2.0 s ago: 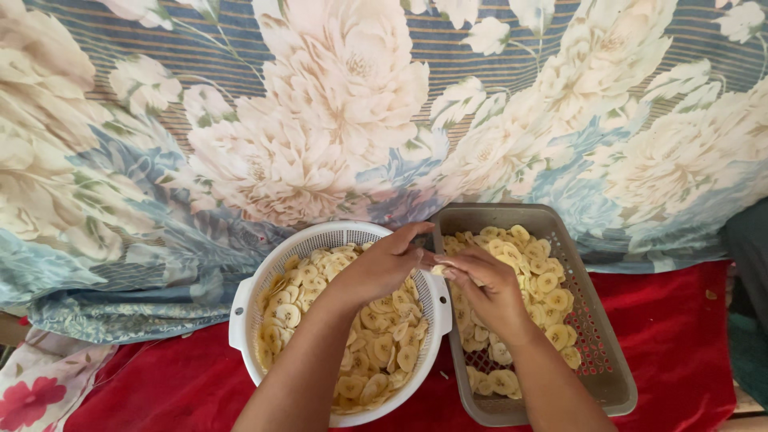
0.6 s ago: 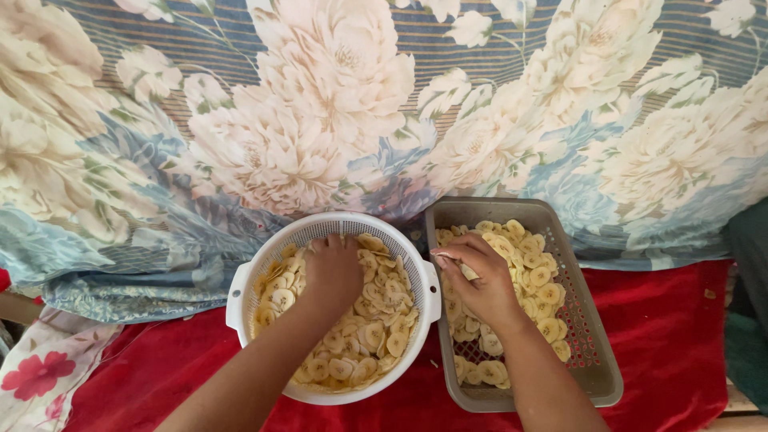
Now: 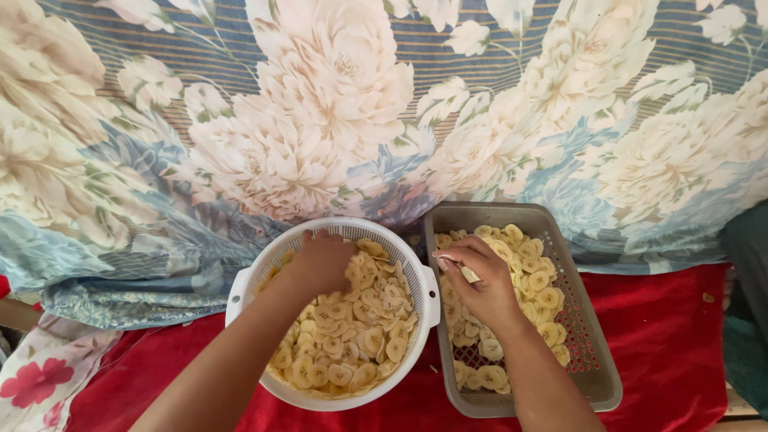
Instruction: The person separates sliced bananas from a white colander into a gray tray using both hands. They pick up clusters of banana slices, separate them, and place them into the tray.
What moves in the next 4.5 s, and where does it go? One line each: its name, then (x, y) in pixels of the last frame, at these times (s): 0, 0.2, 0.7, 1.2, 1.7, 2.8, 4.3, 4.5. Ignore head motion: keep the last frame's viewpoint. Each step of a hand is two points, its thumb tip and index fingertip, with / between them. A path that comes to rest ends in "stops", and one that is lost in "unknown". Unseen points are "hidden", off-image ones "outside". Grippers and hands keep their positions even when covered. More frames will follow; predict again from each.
clump of banana slices: hidden (348, 250) (335, 251) (326, 265) (353, 256) (370, 220) (423, 223) (426, 223)
left hand: (344, 290)/(350, 255) (358, 294)/(358, 268) (331, 249)/(337, 231) (321, 272)/(330, 249) (349, 250)/(360, 239) (351, 218)/(369, 196) (417, 235)/(421, 207) (425, 240)/(422, 210)
right hand: (443, 265)/(436, 253) (442, 264)/(436, 252) (441, 266)/(436, 255) (436, 270)/(430, 259) (432, 274)/(426, 260) (395, 299)/(382, 274) (432, 259)/(442, 250) (436, 259)/(441, 251)

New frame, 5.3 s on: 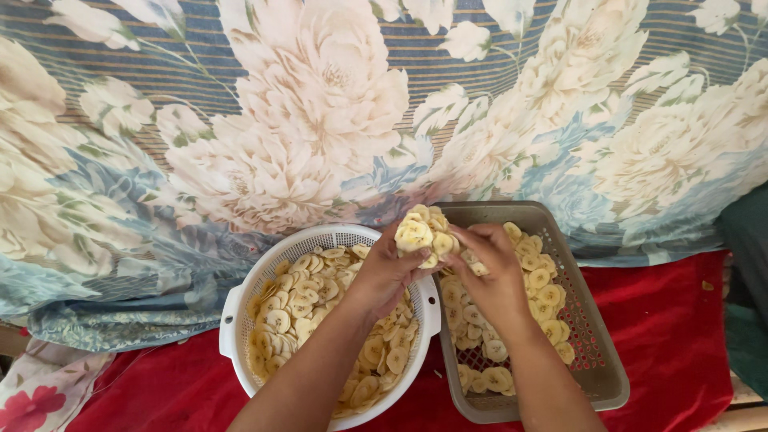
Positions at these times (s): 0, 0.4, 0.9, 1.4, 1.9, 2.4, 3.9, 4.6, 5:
banana slice: hidden (455, 250) (488, 244) (491, 227) hidden hidden hidden hidden hidden
left hand: (428, 250)/(424, 216) (436, 252)/(429, 222) (431, 248)/(425, 217) (419, 237)/(418, 213) (413, 249)/(419, 211) (418, 254)/(418, 210) (410, 253)/(414, 208) (411, 244)/(414, 212) (426, 248)/(432, 222)
right hand: (447, 259)/(451, 231) (452, 259)/(455, 241) (481, 244)/(481, 224) (508, 234)/(506, 222) (427, 273)/(423, 248) (430, 271)/(431, 249) (505, 234)/(508, 230) (473, 247)/(479, 245) (460, 252)/(460, 231)

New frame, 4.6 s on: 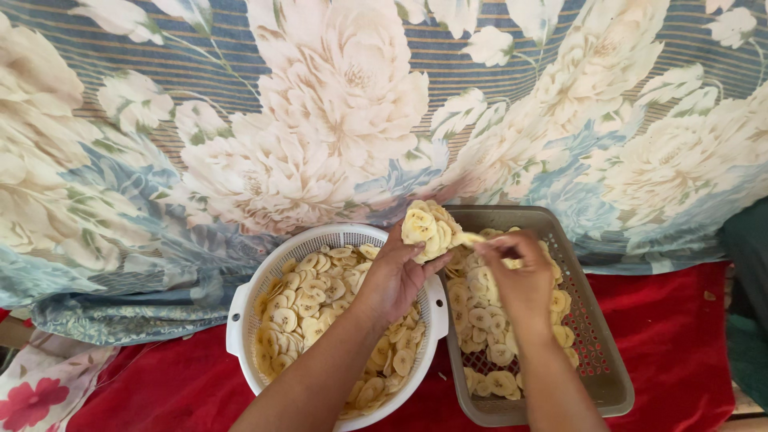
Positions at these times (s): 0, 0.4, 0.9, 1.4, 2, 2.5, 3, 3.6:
clump of banana slices: (430, 229) (443, 240) (449, 245) (448, 248) (449, 243) (448, 257) (449, 250) (443, 241)
left hand: (420, 244)/(422, 211) (434, 247)/(440, 221) (443, 263)/(451, 235) (447, 271)/(455, 234) (427, 246)/(445, 224) (433, 249)/(456, 239) (431, 250)/(451, 231) (432, 256)/(445, 227)
right hand: (480, 247)/(487, 245) (468, 253)/(470, 231) (453, 258)/(455, 240) (458, 251)/(459, 237) (509, 232)/(513, 225) (457, 257)/(453, 242) (524, 227)/(527, 220) (447, 261)/(450, 243)

